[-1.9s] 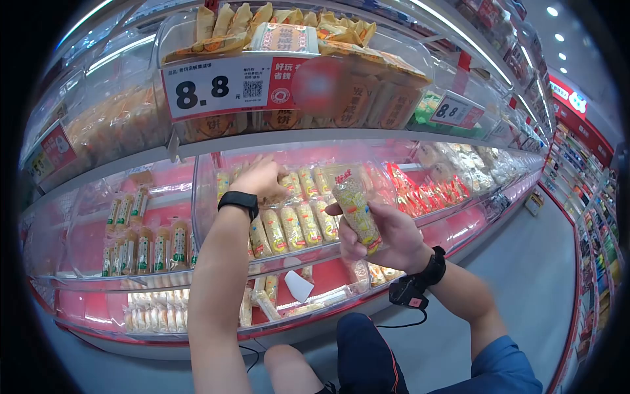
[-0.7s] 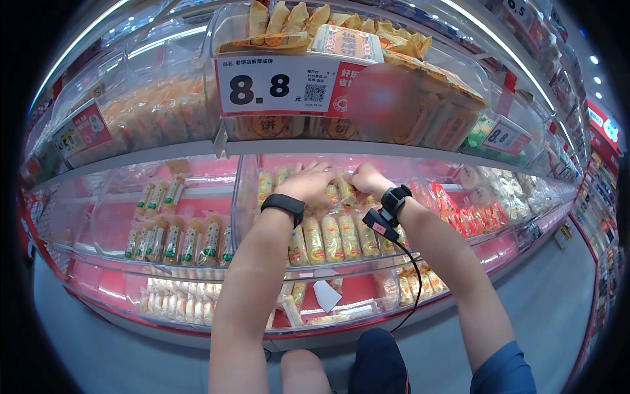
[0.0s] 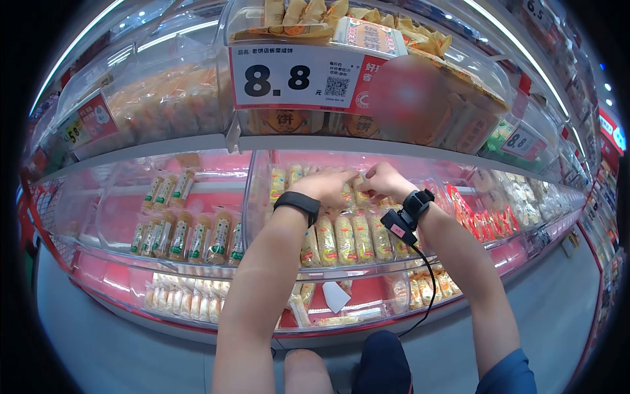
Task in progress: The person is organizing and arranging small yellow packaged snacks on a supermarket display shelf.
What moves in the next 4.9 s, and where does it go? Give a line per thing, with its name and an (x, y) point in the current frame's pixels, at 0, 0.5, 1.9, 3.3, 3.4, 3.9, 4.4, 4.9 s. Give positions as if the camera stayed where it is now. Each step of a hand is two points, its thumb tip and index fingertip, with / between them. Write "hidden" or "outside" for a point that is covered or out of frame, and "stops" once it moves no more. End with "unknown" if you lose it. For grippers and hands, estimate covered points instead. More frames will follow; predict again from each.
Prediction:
yellow wrapped snack roll: (298, 310) (298, 310) (429, 243) (376, 178) (373, 181) (376, 186) (383, 184) (380, 195)
left hand: (342, 206)/(356, 172) (339, 208)/(362, 187) (342, 203)/(360, 186) (343, 205)/(363, 187) (344, 208)/(363, 191) (346, 206)/(364, 188) (360, 207)/(369, 187) (358, 216)/(365, 202)
right hand: (356, 187)/(365, 189) (366, 194)/(373, 189) (455, 267)/(457, 241) (379, 181)/(381, 176) (375, 190)/(378, 182) (376, 187)/(378, 189) (382, 188)/(386, 174) (378, 204)/(372, 195)

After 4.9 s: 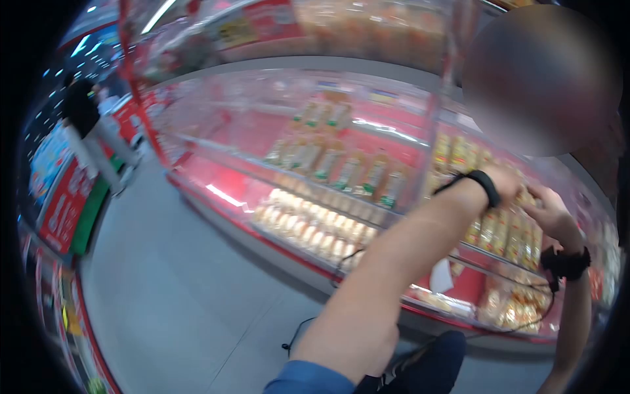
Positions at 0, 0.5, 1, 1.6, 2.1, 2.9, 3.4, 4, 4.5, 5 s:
yellow wrapped snack roll: (421, 267) (421, 267) (415, 280) (436, 269) (434, 273) (554, 247) (559, 220) (561, 218) (544, 200) (529, 188)
left hand: (502, 209)/(510, 198) (497, 201)/(523, 188) stops
right hand: (525, 204)/(522, 193) (447, 294)/(444, 282) (420, 275)/(421, 267) (436, 286)/(443, 273) (441, 286)/(445, 276) (548, 279)/(559, 239) (568, 234)/(567, 211) (568, 240)/(564, 214) (556, 194)/(545, 193) (529, 175)/(533, 179)

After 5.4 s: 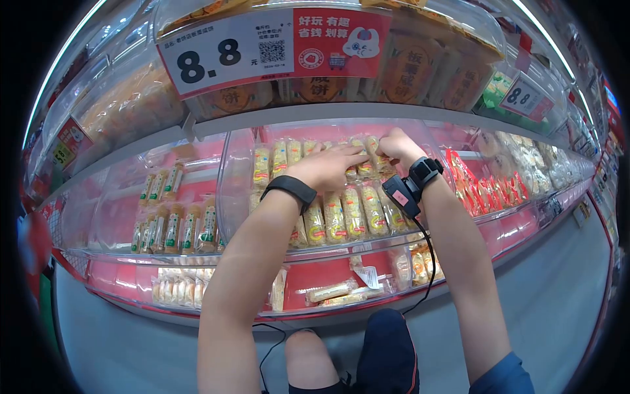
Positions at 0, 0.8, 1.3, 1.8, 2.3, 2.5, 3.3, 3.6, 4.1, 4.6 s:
yellow wrapped snack roll: (330, 292) (330, 292) (330, 292) (330, 292) (327, 292) (321, 281) (360, 137) (376, 135) (384, 134) (379, 134)
left hand: (337, 184)/(368, 157) (352, 173)/(365, 161) (364, 163)/(372, 153) (365, 162)/(368, 161) (362, 163)/(368, 160) (362, 165)/(367, 163) (362, 173)/(361, 167) (365, 170)/(372, 159) stops
right hand: (373, 147)/(379, 148) (372, 152)/(381, 147) (374, 147)/(381, 143) (348, 307)/(349, 302) (340, 294)/(333, 286) (341, 285)/(332, 279) (371, 109)/(347, 115) (391, 104)/(366, 111) (381, 118)/(381, 116) (378, 118)/(377, 117)

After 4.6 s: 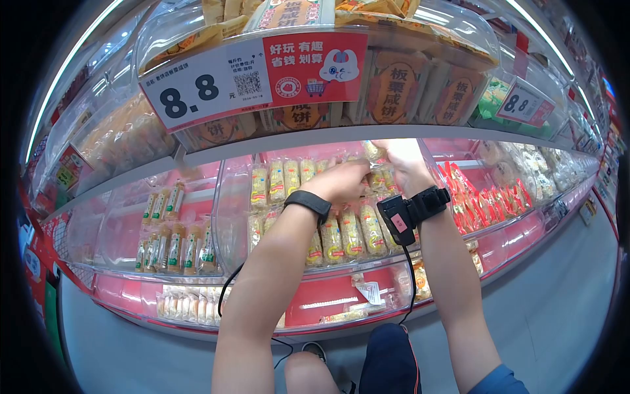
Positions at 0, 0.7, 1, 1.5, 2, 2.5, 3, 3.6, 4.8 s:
yellow wrapped snack roll: (374, 151) (386, 167) (383, 165) (382, 169) (379, 170) (379, 169) (378, 170) (372, 168) hidden
left hand: (358, 186)/(367, 178) (356, 186)/(374, 169) (358, 185)/(375, 168) (356, 183)/(376, 166) (355, 185)/(374, 166) (355, 186)/(374, 168) (355, 187)/(374, 164) (360, 188)/(374, 174) outside
right hand: (372, 135)/(371, 133) (387, 131)/(388, 134) (387, 143)/(392, 146) (386, 151)/(390, 138) (384, 177)/(385, 168) (384, 176)/(388, 167) (381, 179)/(387, 168) (382, 186)/(379, 168) (284, 307)/(283, 303)

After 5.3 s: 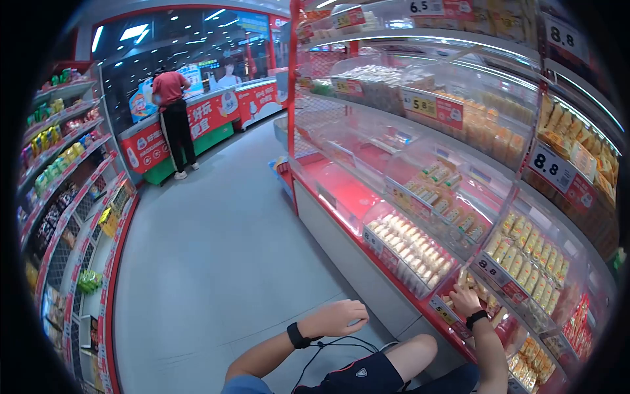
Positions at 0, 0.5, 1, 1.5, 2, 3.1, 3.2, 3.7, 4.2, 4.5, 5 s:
yellow wrapped snack roll: hidden hidden hidden (478, 323) (480, 323) (489, 301) (488, 301) (514, 296) (519, 228) (500, 241) (500, 241)
yellow wrapped snack roll: hidden hidden hidden hidden (494, 344) (474, 297) (473, 296) (440, 300) (382, 290) (401, 293) (415, 298)
yellow wrapped snack roll: hidden (468, 311) (488, 320) (475, 335) (465, 295) (460, 295) (460, 294) (425, 294) (367, 287) (387, 288) (402, 294)
left hand: (364, 323)/(365, 320) (361, 334)/(360, 333) (383, 336)/(383, 335) (389, 335)/(392, 334) (439, 316)/(445, 274) (464, 317)/(466, 289) (464, 319)/(467, 287) (431, 318)/(434, 291) (378, 308)/(375, 281) (395, 311)/(395, 285) (410, 315)/(411, 291)
right hand: (453, 301)/(454, 301) (478, 312)/(476, 307) (493, 323)/(498, 316) (481, 334)/(484, 318) (465, 341)/(471, 319) (465, 309)/(470, 298) (465, 306)/(470, 296) (490, 300)/(518, 282) (508, 232)/(512, 246) (499, 242)/(500, 252) (500, 242)/(504, 246)

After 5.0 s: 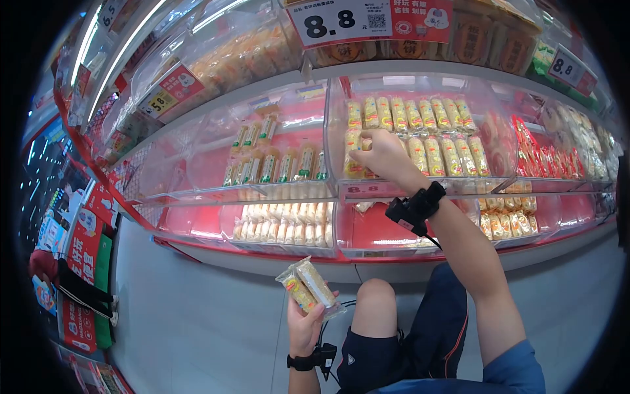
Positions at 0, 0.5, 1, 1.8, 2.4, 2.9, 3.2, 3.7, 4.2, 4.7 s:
yellow wrapped snack roll: (315, 283) (321, 268) (365, 212) (323, 251) (341, 253) (337, 251) (415, 139) (375, 151) stops
yellow wrapped snack roll: (298, 292) (298, 277) (283, 265) (297, 271) (316, 270) (321, 265) (294, 280) (314, 274) (322, 274) (330, 275)
left hand: (324, 305)/(306, 278) (326, 295)/(302, 257) (313, 278)/(289, 241) (333, 288)/(301, 252) (336, 287)/(308, 255) (334, 278)/(309, 252) (316, 289)/(296, 264) (333, 283)/(316, 258) unknown
right hand: (353, 153)/(365, 150) (369, 143)/(367, 135) (359, 235)/(359, 201) (356, 267)/(345, 235) (349, 274)/(342, 235) (341, 272)/(334, 246) (401, 160)/(412, 130) (370, 146)/(388, 145) (372, 155)/(386, 150) (379, 139)/(392, 133)

